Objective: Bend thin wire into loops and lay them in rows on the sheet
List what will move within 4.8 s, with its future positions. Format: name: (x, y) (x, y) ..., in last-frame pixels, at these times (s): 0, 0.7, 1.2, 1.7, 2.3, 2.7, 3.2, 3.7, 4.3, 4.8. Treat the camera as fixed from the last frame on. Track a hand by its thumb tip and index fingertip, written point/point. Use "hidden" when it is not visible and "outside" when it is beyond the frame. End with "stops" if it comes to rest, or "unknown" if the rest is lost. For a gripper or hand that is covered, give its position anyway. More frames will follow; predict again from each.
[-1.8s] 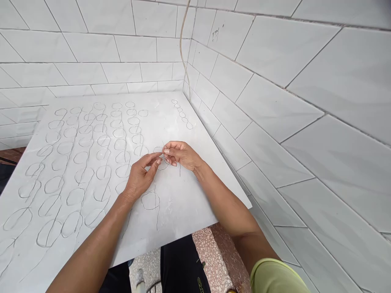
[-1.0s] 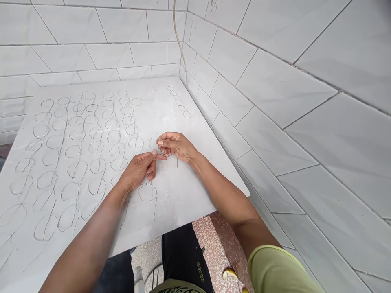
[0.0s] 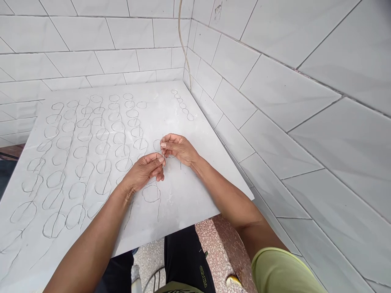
small thin wire loop: (164, 158) (163, 156) (164, 154) (162, 154) (163, 153) (161, 151) (151, 155) (154, 152) (155, 150) (159, 152)
left hand: (164, 158)/(163, 166) (156, 151)/(165, 158) (163, 155)/(167, 162) (161, 154)/(163, 161) (163, 158)/(163, 163) (159, 153)/(162, 159) (149, 146)/(154, 153) (152, 155)/(158, 154) (151, 149)/(157, 151) (156, 151)/(158, 154)
right hand: (162, 145)/(163, 145) (163, 143)/(166, 141) (165, 141)/(170, 140) (160, 150)/(165, 142) (161, 140)/(168, 142) (174, 128)/(169, 133) (151, 154)/(155, 161) (156, 149)/(154, 155) (156, 150)/(155, 155) (161, 145)/(159, 144)

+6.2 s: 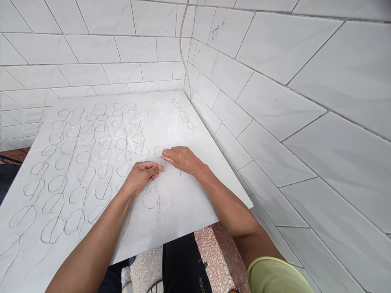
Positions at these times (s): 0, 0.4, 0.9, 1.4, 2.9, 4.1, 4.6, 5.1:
right hand: (162, 157)/(166, 159) (161, 155)/(167, 162) (167, 157)/(158, 159) (167, 160)/(159, 163) (164, 154)/(162, 156) (165, 161)/(169, 169) (166, 164)/(163, 165) (161, 163)/(167, 165)

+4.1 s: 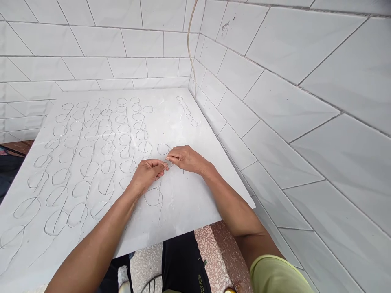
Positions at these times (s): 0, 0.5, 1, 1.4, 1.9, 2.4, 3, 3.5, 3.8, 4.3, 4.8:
small thin wire loop: (169, 164) (167, 160) (167, 159) (169, 163) (168, 163) (168, 160) (169, 154) (169, 151) (167, 152) (160, 155) (163, 157)
left hand: (168, 165)/(167, 171) (164, 158)/(164, 164) (164, 157)/(163, 164) (168, 165)/(167, 171) (167, 166)/(165, 173) (166, 163)/(165, 171) (157, 152)/(167, 156) (164, 160)/(167, 158) (163, 162)/(165, 157) (158, 158)/(159, 153) (163, 161)/(167, 161)
right hand: (169, 158)/(172, 167) (170, 161)/(167, 162) (165, 160)/(171, 162) (170, 160)/(167, 159) (170, 161)/(173, 166) (168, 159)/(171, 162) (169, 149)/(175, 157) (171, 143)/(176, 151) (168, 143)/(170, 149) (162, 156)/(165, 161) (163, 157)/(167, 162)

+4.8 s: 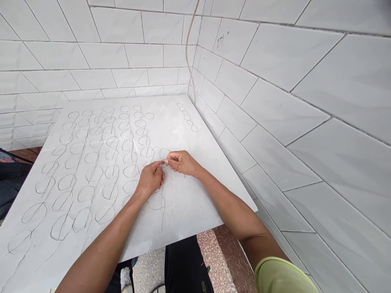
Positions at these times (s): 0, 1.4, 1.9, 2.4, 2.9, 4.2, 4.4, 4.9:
small thin wire loop: (166, 162) (172, 154) (202, 143) stops
curled thin wire with a tail: (178, 164) (178, 164) (178, 164) (178, 164) (178, 164) (174, 159) (171, 160) (169, 151)
left hand: (165, 166)/(169, 165) (154, 153)/(152, 150) (158, 159)/(154, 151) (160, 158)/(155, 150) (157, 158)/(152, 150) (164, 166)/(167, 164) (164, 170)/(167, 164) (156, 155)/(156, 151)
right hand: (166, 162)/(169, 166) (172, 153)/(175, 158) (207, 143)/(207, 145) (206, 137)/(205, 139) (182, 153)/(184, 154) (171, 157)/(168, 148) (171, 156)/(164, 157) (176, 146)/(170, 149)

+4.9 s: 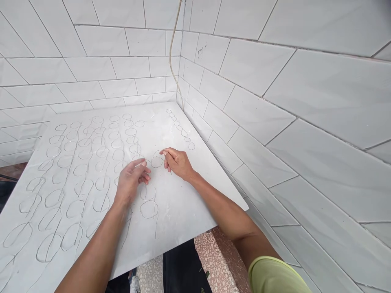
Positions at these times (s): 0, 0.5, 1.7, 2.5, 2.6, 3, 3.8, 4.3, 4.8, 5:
curled thin wire with a tail: (159, 158) (152, 164) (148, 163) (151, 176) (151, 178) (151, 188) (154, 175) (154, 181) (154, 178) (154, 174)
left hand: (146, 163)/(146, 159) (148, 164)/(152, 168) (145, 165)/(146, 167) (152, 173)/(151, 176) (152, 176)/(151, 178) (153, 183)/(153, 187) (155, 174)/(153, 178) (154, 180)/(154, 184) (152, 175)/(151, 179) (154, 174)/(151, 180)
right hand: (165, 153)/(160, 156) (159, 160)/(155, 162) (154, 169)/(159, 177) (158, 164)/(155, 171) (160, 165)/(157, 172) (163, 170)/(163, 179) (161, 158)/(158, 167) (157, 162)/(160, 171) (156, 161)/(159, 167) (156, 166)/(158, 172)

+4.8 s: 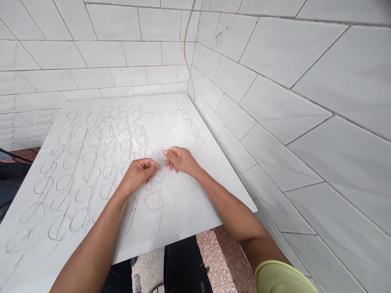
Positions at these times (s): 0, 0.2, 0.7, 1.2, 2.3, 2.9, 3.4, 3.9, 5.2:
left hand: (159, 167)/(157, 172) (160, 167)/(157, 172) (160, 166)/(157, 172) (158, 161)/(152, 146) (151, 157)/(152, 151) (150, 155)/(153, 159) (148, 153)/(150, 157) (146, 152)/(149, 156) (150, 155)/(152, 159)
right hand: (163, 153)/(166, 160) (163, 159)/(164, 165) (161, 157)/(160, 162) (165, 159)/(175, 164) (162, 160)/(173, 165) (160, 169)/(163, 172) (160, 162)/(159, 174) (157, 174)/(159, 180) (162, 173)/(167, 175)

